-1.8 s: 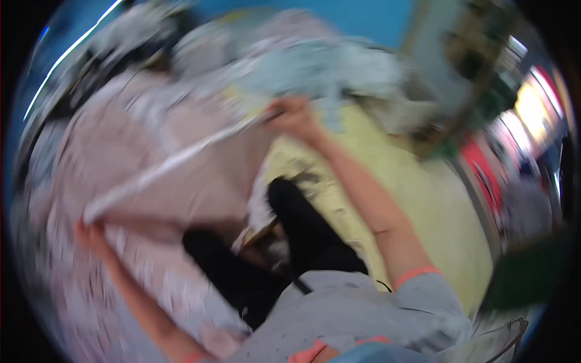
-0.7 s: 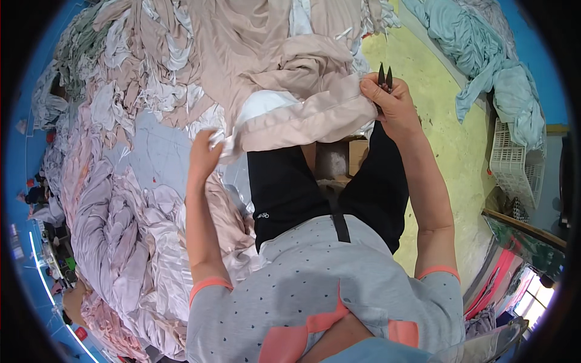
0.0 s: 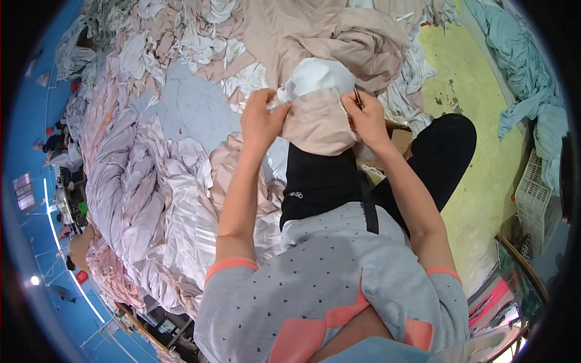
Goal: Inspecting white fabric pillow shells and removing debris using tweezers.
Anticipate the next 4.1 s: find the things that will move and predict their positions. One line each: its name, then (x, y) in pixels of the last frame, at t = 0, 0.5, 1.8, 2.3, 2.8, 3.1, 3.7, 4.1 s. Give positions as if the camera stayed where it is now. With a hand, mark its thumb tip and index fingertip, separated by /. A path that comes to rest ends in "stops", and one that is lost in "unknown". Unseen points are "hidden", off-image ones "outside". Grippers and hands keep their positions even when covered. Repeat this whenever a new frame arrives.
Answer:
black tweezer-like thread snips: (358, 99) (379, 115) (343, 120) (316, 116) (314, 118) (314, 119) (321, 116) (449, 106)
left hand: (285, 98)/(277, 99) (321, 113)/(322, 103) (275, 126)/(265, 114) (303, 119)/(302, 117) (302, 121)/(301, 121) (305, 122)/(303, 122) (303, 126)/(303, 123) (427, 184)/(425, 188)
right hand: (342, 98)/(343, 103) (363, 104)/(365, 93) (340, 125)/(344, 104) (323, 125)/(320, 104) (324, 125)/(316, 110) (325, 126)/(316, 111) (332, 123)/(324, 109) (441, 109)/(449, 97)

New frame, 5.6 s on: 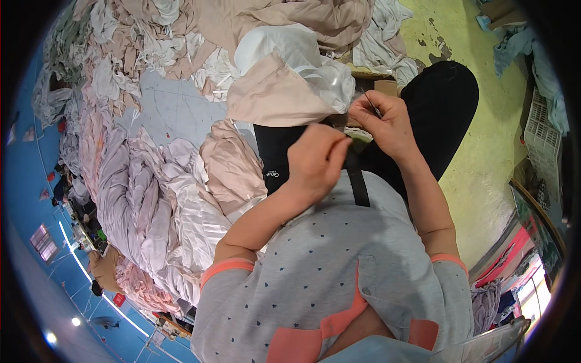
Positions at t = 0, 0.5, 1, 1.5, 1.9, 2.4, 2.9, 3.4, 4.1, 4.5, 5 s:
white and beige pillow shell: (286, 76) (278, 70) (279, 77) (279, 78) (278, 79) (276, 81) (276, 82) (276, 82) (274, 70) (296, 65) (375, 5)
black tweezer-like thread snips: (372, 105) (335, 102) (303, 136) (302, 142) (302, 143) (305, 144) (383, 102) (382, 94) (301, 71) (404, 50) hidden
left hand: (348, 146)/(347, 137) (304, 115)/(303, 116) (285, 133)/(286, 134) (295, 138)/(292, 138) (298, 139)/(294, 141) (301, 140)/(297, 140) (354, 152)/(355, 150) (365, 129)/(363, 123) (266, 96)/(244, 75) (295, 100)/(296, 71) (267, 81)/(271, 72)
right hand: (351, 112)/(355, 115) (315, 109)/(319, 106) (312, 143)/(310, 130) (315, 147)/(316, 142) (314, 148)/(320, 145) (318, 148)/(325, 147) (378, 109)/(383, 96) (378, 101)/(384, 87) (282, 87)/(290, 83) (362, 57)/(373, 49) unknown

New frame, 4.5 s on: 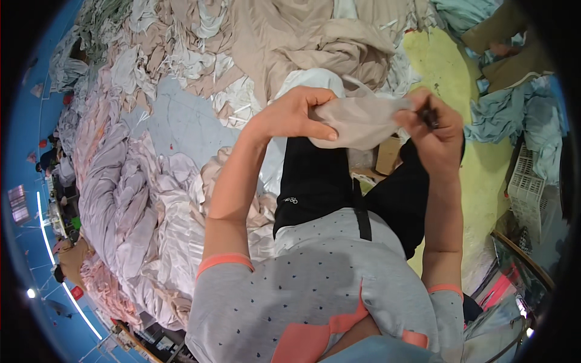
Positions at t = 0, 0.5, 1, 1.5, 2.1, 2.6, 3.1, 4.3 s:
white and beige pillow shell: (343, 111) (410, 77) (369, 125) (370, 126) (371, 120) (374, 120) (372, 122) (368, 120)
black tweezer-like thread snips: (427, 115) hidden (517, 165) (438, 170) (371, 144) (381, 143) (369, 155) (392, 134)
left hand: (332, 139)/(337, 115) (303, 118)/(306, 112) (247, 134)/(250, 138) (330, 147)/(334, 133) (352, 143)/(350, 137) (364, 146)/(363, 142) (352, 142)/(349, 144) (367, 186)/(370, 180)

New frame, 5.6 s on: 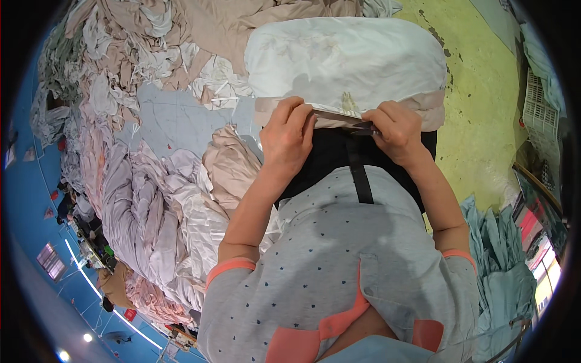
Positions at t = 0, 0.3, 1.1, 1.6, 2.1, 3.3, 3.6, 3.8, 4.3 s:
black tweezer-like thread snips: (363, 128) (361, 140) (349, 112) (364, 105) (361, 118) (371, 134) (372, 124) (355, 127) (346, 128)
left hand: (314, 118)/(310, 110) (327, 122)/(325, 122) (325, 115)/(330, 125) (328, 125)/(332, 123) (327, 131)/(329, 121) (346, 137)/(350, 127) (332, 126)/(331, 125) (328, 125)/(324, 128) (326, 126)/(322, 130)
right hand: (376, 123)/(371, 116) (375, 135)/(369, 129) (340, 120)/(340, 113) (356, 114)/(358, 108) (350, 122)/(355, 118) (354, 142)/(359, 147) (360, 130)/(362, 124) (356, 136)/(359, 120) (353, 135)/(354, 125)

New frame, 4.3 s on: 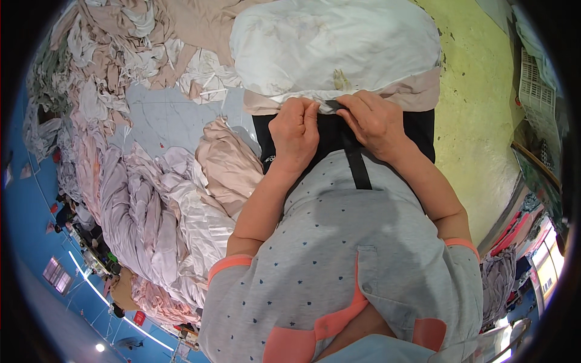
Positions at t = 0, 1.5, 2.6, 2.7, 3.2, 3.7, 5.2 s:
black tweezer-like thread snips: (336, 105) (336, 105) (359, 100) (363, 101) (351, 97) (365, 92) (357, 102)
left hand: (315, 105)/(311, 109) (318, 111)/(311, 114) (356, 120)/(356, 122) (350, 102)/(358, 105) (332, 104)/(341, 101) (331, 96)/(341, 98) (334, 98)/(335, 95)
right hand: (344, 112)/(344, 101) (344, 113)/(343, 100) (355, 107)/(354, 91) (360, 107)/(358, 92) (346, 106)/(345, 94) (355, 100)/(358, 105) (345, 108)/(349, 103)

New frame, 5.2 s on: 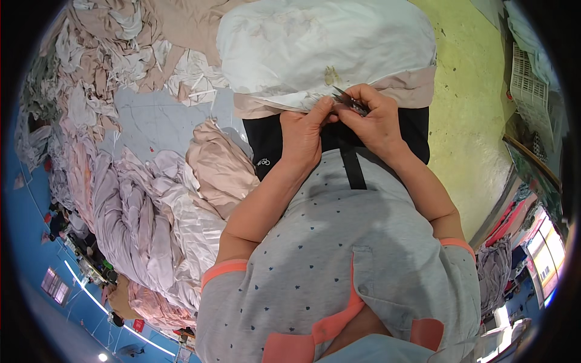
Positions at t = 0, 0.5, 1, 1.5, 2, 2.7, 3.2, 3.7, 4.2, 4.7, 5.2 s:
black tweezer-like thread snips: (350, 102) (362, 85) (352, 96) (364, 94) (351, 106) (348, 106) (349, 104) (352, 105) (361, 97) (393, 87) (369, 102)
left hand: (327, 99)/(328, 96) (328, 101)/(333, 97) (332, 103)/(336, 99) (329, 94)/(332, 91) (330, 97)/(332, 93) (331, 99)/(335, 95) (331, 96)/(333, 93) (332, 97)/(334, 92) (332, 99)/(334, 92) (334, 100)/(335, 94) (340, 104)/(339, 95)
right hand: (339, 108)/(343, 102) (348, 95)/(349, 103) (340, 102)/(341, 106) (357, 100)/(357, 95) (356, 117)/(358, 100) (354, 117)/(355, 101) (353, 114)/(355, 99) (354, 112)/(356, 99) (346, 103)/(346, 92) (375, 91)/(376, 96) (358, 109)/(357, 94)

